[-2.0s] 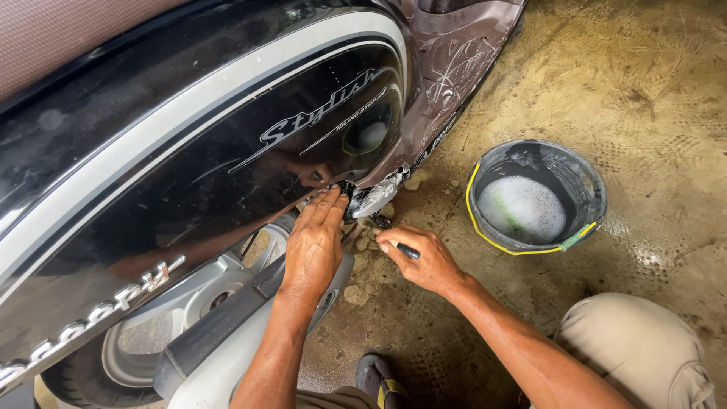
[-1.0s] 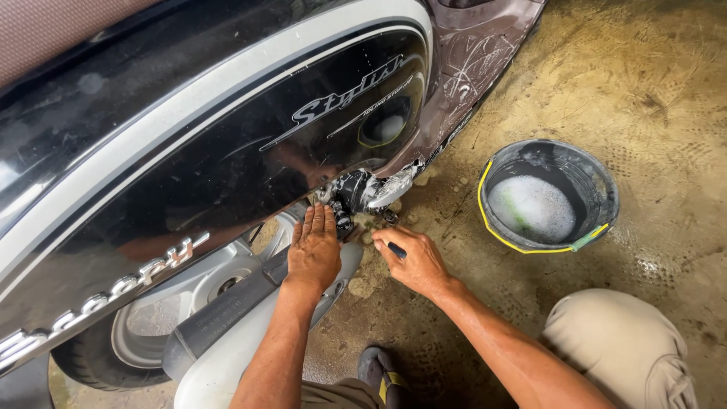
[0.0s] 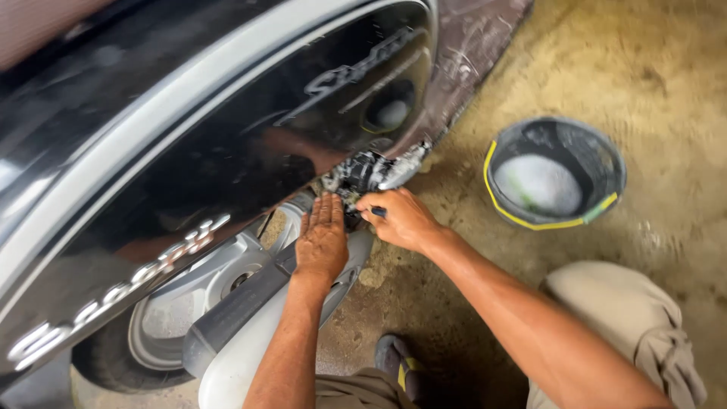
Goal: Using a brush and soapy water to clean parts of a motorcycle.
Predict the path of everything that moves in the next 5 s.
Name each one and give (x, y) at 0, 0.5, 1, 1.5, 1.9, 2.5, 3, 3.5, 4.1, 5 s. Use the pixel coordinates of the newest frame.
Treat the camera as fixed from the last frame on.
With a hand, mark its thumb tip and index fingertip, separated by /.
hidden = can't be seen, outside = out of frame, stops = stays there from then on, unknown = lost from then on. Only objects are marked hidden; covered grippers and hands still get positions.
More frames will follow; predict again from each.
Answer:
small brush with dark handle: (363, 207) (376, 209) (384, 216) (383, 207) (379, 215) (387, 213) (387, 218) (371, 214) (377, 201) (386, 227)
right hand: (361, 212)/(359, 212) (378, 217)/(371, 213) (386, 223)/(379, 218) (383, 214)/(374, 211) (380, 219)/(371, 216) (391, 217)/(383, 214) (384, 220)/(376, 215) (371, 219)/(362, 213) (379, 216)/(370, 209) (390, 236)/(381, 234)

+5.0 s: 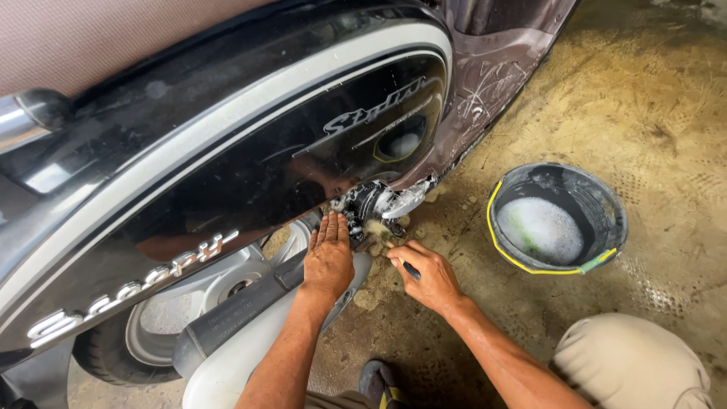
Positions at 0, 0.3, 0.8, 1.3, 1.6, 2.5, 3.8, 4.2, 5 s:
left hand: (351, 254)/(340, 215) (351, 254)/(339, 215) (355, 254)/(338, 214) (368, 259)/(354, 222) (369, 264)/(354, 231) (346, 260)/(359, 232) stops
right hand: (396, 259)/(388, 256) (401, 252)/(390, 245) (399, 244)/(393, 236) (396, 248)/(389, 239) (399, 245)/(392, 236) (393, 251)/(387, 247) (394, 246)/(388, 239) (393, 247)/(389, 240) (393, 251)/(388, 246)

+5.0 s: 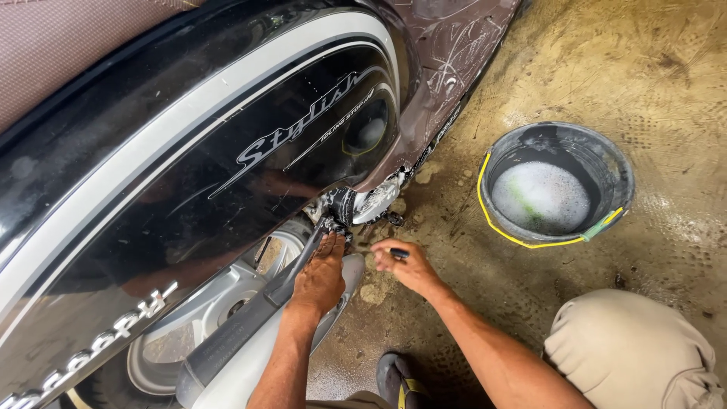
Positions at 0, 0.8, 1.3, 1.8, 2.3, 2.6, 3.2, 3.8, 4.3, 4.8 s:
small brush with dark handle: (382, 250) (400, 237) (515, 187) (529, 188) (523, 205) (538, 196) (556, 187) (555, 188) (429, 211) (428, 205)
left hand: (336, 268)/(341, 238) (364, 277)/(350, 238) (435, 241)/(435, 201) (485, 222)/(488, 200) (501, 238)/(499, 215) (507, 239)/(505, 215) (463, 234)/(462, 215) (422, 248)/(420, 222) (392, 241)/(375, 212) (377, 235)/(356, 197)
right hand: (379, 251)/(374, 246) (398, 243)/(394, 238) (513, 185)/(511, 182) (530, 188)/(531, 191) (527, 204)/(533, 208) (539, 193)/(550, 198) (559, 183)/(553, 182) (551, 191)/(544, 187) (431, 219)/(426, 206) (422, 223)/(415, 207)

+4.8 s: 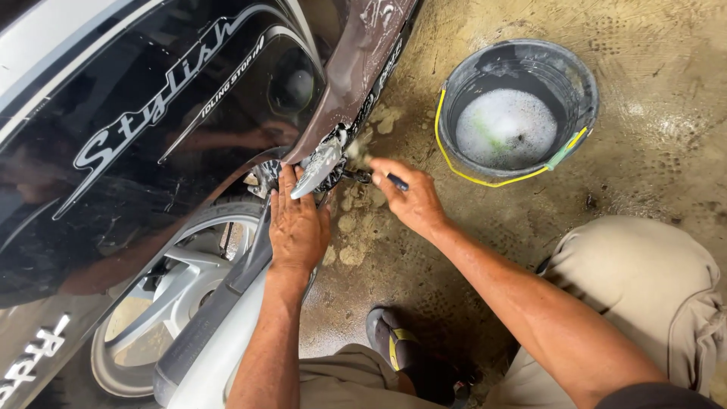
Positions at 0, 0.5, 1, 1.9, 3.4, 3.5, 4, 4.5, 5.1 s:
small brush with dark handle: (378, 168) (373, 158) (359, 161) (363, 176) (357, 183) (356, 192) (359, 180) (344, 196) (352, 205)
left hand: (330, 210)/(298, 171) (330, 206)/(299, 167) (331, 204)/(303, 169) (305, 212)/(294, 177) (309, 219)/(289, 180) (306, 220)/(291, 182) (310, 219)/(281, 183) (308, 217)/(287, 182) (295, 215)/(286, 174)
right hand: (375, 188)/(365, 173) (373, 166)/(365, 155) (364, 168)/(355, 158) (364, 187)/(355, 173) (359, 194)/(350, 181) (358, 199)/(349, 187) (360, 195)/(351, 181) (351, 203)/(340, 193) (352, 210)/(341, 202)

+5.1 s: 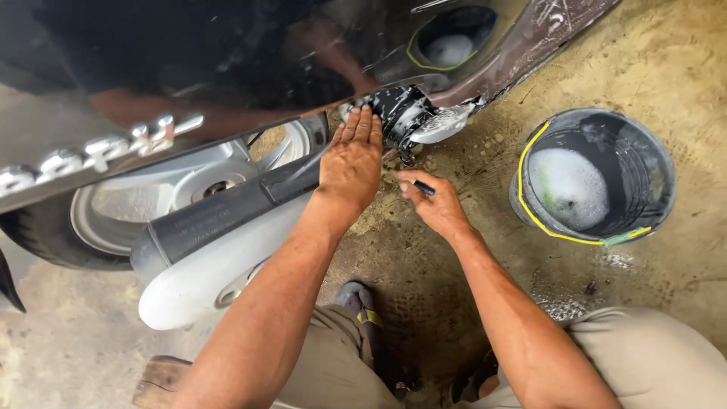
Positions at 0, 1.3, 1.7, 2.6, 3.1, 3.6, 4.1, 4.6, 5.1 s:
small brush with dark handle: (408, 181) (416, 171) (419, 174) (410, 161) (411, 162) (415, 166) (413, 165) stops
left hand: (361, 159)/(374, 117) (370, 158)/(368, 122) (370, 154)/(370, 122) (397, 184)/(392, 147) (396, 185)/(384, 160) (400, 198)/(390, 172) stops
right hand: (404, 184)/(400, 172) (406, 181)/(403, 168) (419, 180)/(416, 169) (410, 165)/(407, 156) (407, 164)/(404, 159) (412, 172)/(410, 165) (413, 165)/(409, 162) (417, 158)/(414, 152) (414, 165)/(413, 158)

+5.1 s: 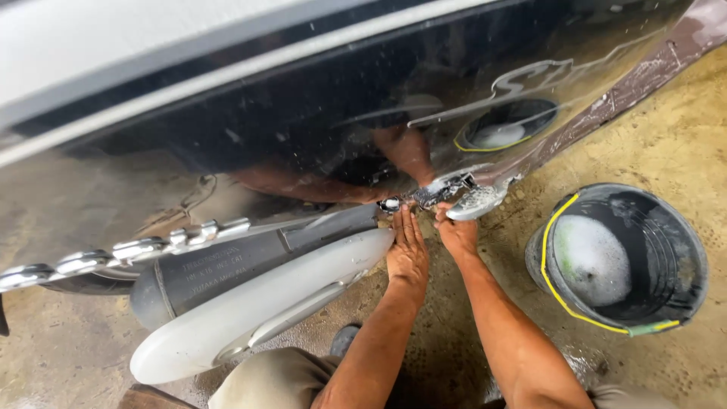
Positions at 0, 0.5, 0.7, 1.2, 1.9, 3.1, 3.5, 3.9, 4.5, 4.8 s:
small brush with dark handle: (434, 210) (430, 215) (433, 213) (429, 216) (437, 214) (454, 245) (473, 248) (483, 255) (473, 269) (457, 264)
left hand: (419, 250)/(413, 218) (419, 252)/(413, 217) (418, 252)/(412, 217) (417, 256)/(411, 219) (415, 255)/(409, 220) (417, 270)/(415, 230) (412, 283)/(413, 244) (403, 270)/(401, 240) (382, 249)/(383, 200) (386, 248)/(382, 197)
right hand: (437, 216)/(436, 207) (430, 220)/(428, 212) (433, 222)/(429, 209) (438, 229)/(432, 214) (430, 216)/(426, 218) (462, 255)/(461, 239) (478, 259)/(476, 242) (483, 270)/(475, 252) (470, 294)/(463, 271) (454, 290)/(448, 267)

